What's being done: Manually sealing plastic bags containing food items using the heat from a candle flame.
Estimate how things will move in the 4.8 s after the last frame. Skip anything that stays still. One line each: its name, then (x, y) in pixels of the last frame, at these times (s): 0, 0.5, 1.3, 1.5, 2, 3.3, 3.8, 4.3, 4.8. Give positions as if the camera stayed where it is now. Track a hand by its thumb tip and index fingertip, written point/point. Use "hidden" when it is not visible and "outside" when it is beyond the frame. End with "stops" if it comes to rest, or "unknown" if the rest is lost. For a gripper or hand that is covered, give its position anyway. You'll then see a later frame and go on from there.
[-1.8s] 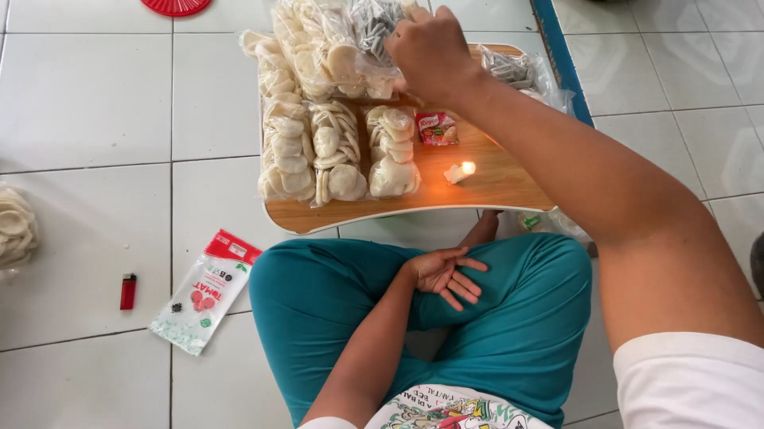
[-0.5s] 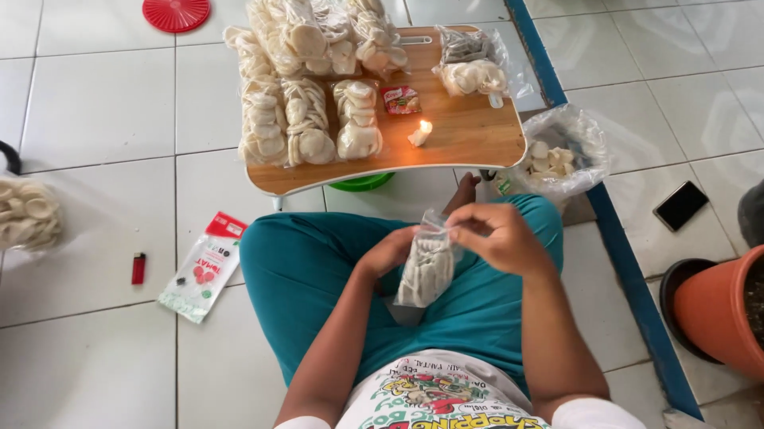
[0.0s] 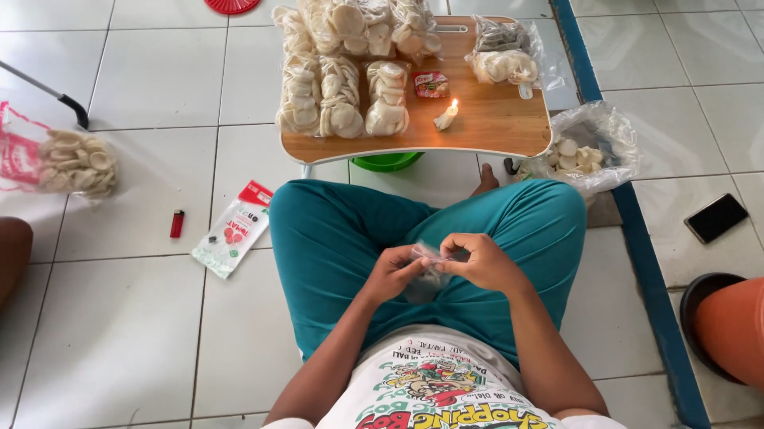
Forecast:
clear bag of grey stick crackers: (424, 274) (430, 268) (477, 138) (472, 125) (445, 120) (447, 126) (448, 128) (450, 123) (451, 136)
left hand: (432, 259)/(431, 268) (424, 250)/(430, 258) (448, 104)/(480, 103) (449, 94)/(474, 90) (443, 117)/(447, 97) (437, 130)/(439, 119) (436, 129)/(438, 122) (435, 115)/(435, 116) (428, 113)/(426, 117)
right hand: (437, 262)/(440, 261) (445, 257)/(449, 249) (522, 97)/(535, 80) (493, 111)/(516, 105) (456, 125)/(456, 117) (455, 127)/(460, 120) (458, 127)/(463, 120) (467, 122)/(471, 121) (471, 119)/(475, 121)

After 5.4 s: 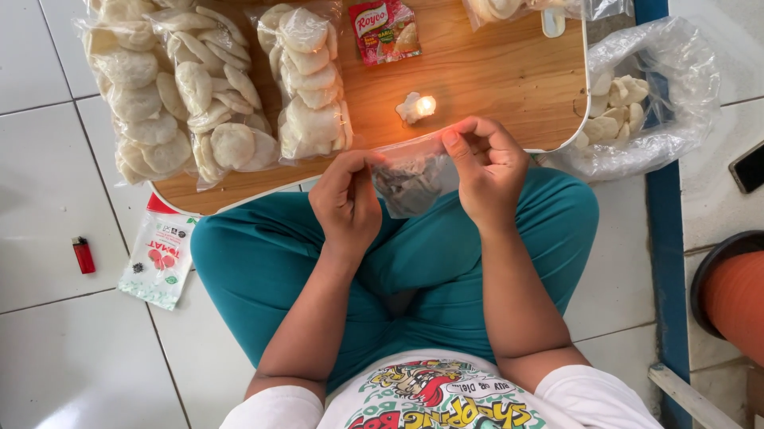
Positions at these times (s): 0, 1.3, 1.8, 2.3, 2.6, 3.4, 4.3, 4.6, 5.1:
clear bag of grey stick crackers: (412, 179) (395, 181) (412, 184) (446, 180) (467, 186) (389, 271) (425, 191) (423, 206) (423, 250)
left hand: (360, 153)/(386, 155) (348, 161)/(348, 170) (357, 151)/(354, 158) (387, 131)/(384, 150) (418, 120)/(397, 153) (441, 209)/(443, 198) (397, 162)/(402, 175) (413, 179)/(409, 160) (415, 237)/(411, 217)
right hand: (449, 130)/(454, 132) (423, 123)/(470, 132) (435, 109)/(494, 120) (480, 100)/(538, 116) (514, 103)/(569, 125) (432, 227)/(433, 220) (458, 149)/(457, 144) (447, 164)/(450, 156) (445, 200)/(446, 191)

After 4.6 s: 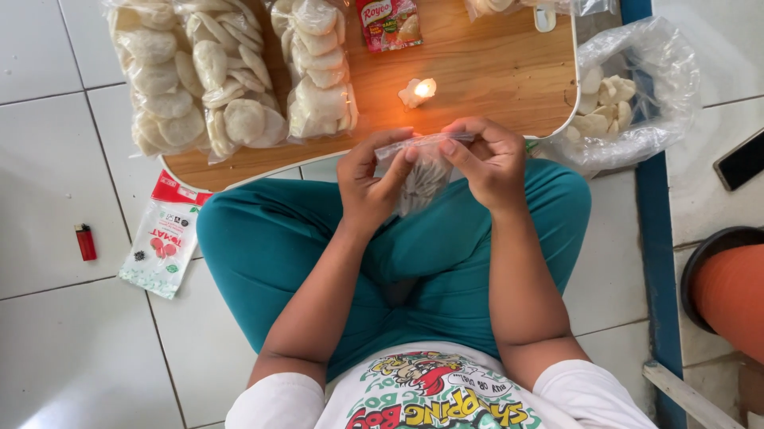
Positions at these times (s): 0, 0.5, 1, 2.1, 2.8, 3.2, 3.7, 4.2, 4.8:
clear bag of grey stick crackers: (423, 175) (422, 216) (411, 206) (408, 162) (403, 162) (403, 156) (432, 147) (469, 156) (451, 193)
left hand: (415, 144)/(411, 127) (416, 197)/(412, 178) (395, 178)/(400, 171) (370, 143)/(361, 123) (352, 138)/(371, 168) (358, 134)/(375, 154) (384, 119)/(404, 132) (428, 100)/(443, 125) (446, 171)/(449, 181)
right hand: (445, 137)/(448, 130) (444, 169)/(445, 162) (438, 161)/(440, 156) (438, 117)/(435, 115) (414, 102)/(419, 107) (420, 92)/(425, 97) (456, 80)/(456, 84) (509, 87)/(510, 90) (460, 165)/(458, 168)

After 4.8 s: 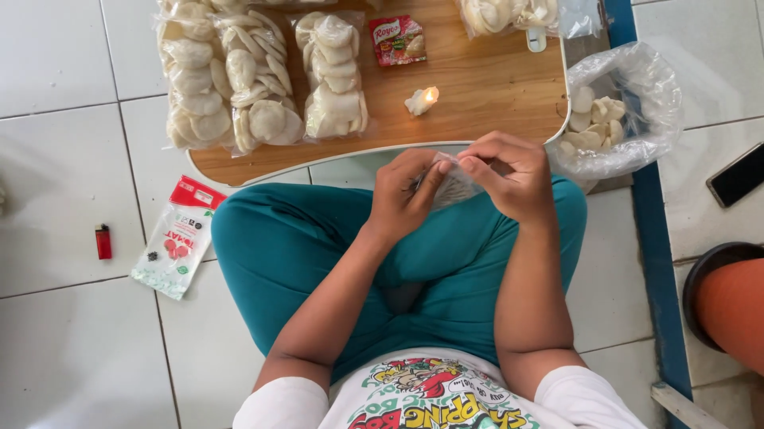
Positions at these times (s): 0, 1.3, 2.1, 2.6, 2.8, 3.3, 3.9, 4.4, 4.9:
clear bag of grey stick crackers: (454, 181) (409, 283) (406, 280) (431, 252) (436, 228) (430, 150) (405, 136) (425, 146) (403, 150)
left hand: (449, 159)/(452, 169) (404, 258)/(404, 260) (416, 256)/(412, 252) (433, 239)/(418, 236) (458, 196)/(445, 196) (417, 115)/(417, 123) (368, 105)/(377, 110) (382, 128)/(391, 138) (355, 127)/(363, 142)
right hand: (461, 156)/(460, 159) (413, 268)/(416, 273) (424, 251)/(429, 260) (449, 251)/(454, 239) (446, 209)/(451, 210) (454, 135)/(450, 134) (438, 108)/(436, 108) (446, 103)/(454, 98) (415, 102)/(426, 102)

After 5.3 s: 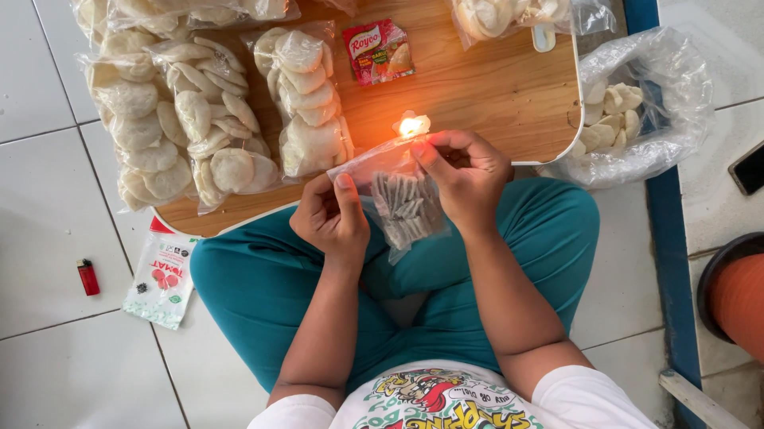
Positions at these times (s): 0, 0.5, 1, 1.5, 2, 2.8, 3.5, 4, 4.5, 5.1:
clear bag of grey stick crackers: (402, 200) (425, 186) (470, 178) (470, 205) (448, 266) (513, 313) (515, 301) (493, 332) (389, 284) (394, 295)
left hand: (339, 179)/(347, 184) (379, 175)/(358, 167) (431, 177)/(410, 151) (439, 217)/(421, 190) (423, 263)/(394, 258) (500, 287)/(506, 275) (485, 286)/(484, 288) (466, 304)/(463, 301) (399, 278)/(417, 282) (382, 269)/(402, 297)
right hand: (416, 142)/(427, 140) (450, 130)/(463, 131) (507, 129)/(523, 131) (517, 179)/(542, 165) (499, 251)/(497, 234) (511, 278)/(507, 285) (529, 290)/(538, 297) (512, 304)/(522, 315) (397, 285)/(392, 266) (392, 271)/(393, 259)

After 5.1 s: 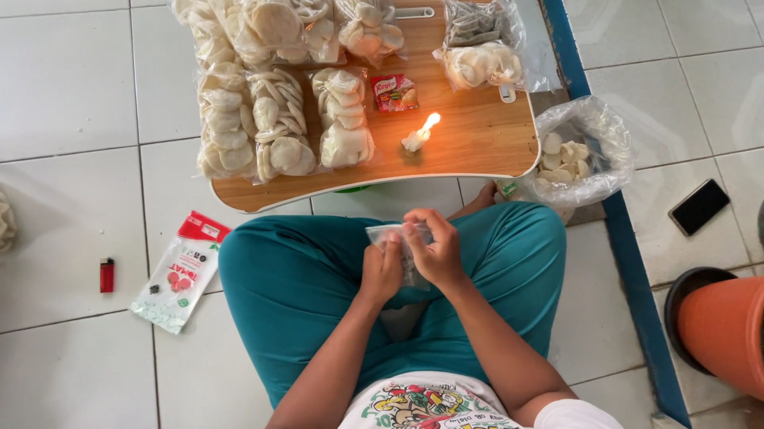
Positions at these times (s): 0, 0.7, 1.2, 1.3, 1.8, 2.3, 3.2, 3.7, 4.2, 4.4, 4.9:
clear bag of grey stick crackers: (402, 251) (396, 243) (397, 244) (397, 244) (397, 246) (400, 246) (525, 38) (483, 22) (447, 36) stops
left hand: (394, 230)/(408, 262) (403, 228)/(405, 236) (403, 226)/(408, 236) (402, 225)/(408, 237) (396, 227)/(405, 239) (397, 228)/(408, 235) (425, 244)/(434, 243) (424, 245)/(433, 242) (423, 240)/(432, 240) (423, 237)/(430, 239) (422, 232)/(428, 233)
right hand: (404, 223)/(403, 220) (412, 242)/(406, 233) (407, 242)/(403, 238) (406, 243)/(402, 239) (404, 242)/(400, 242) (408, 238)/(404, 239) (568, 22)/(575, 33) (511, 36)/(534, 33) (399, 18)/(420, 24) (349, 3)/outside outside/(366, 9)

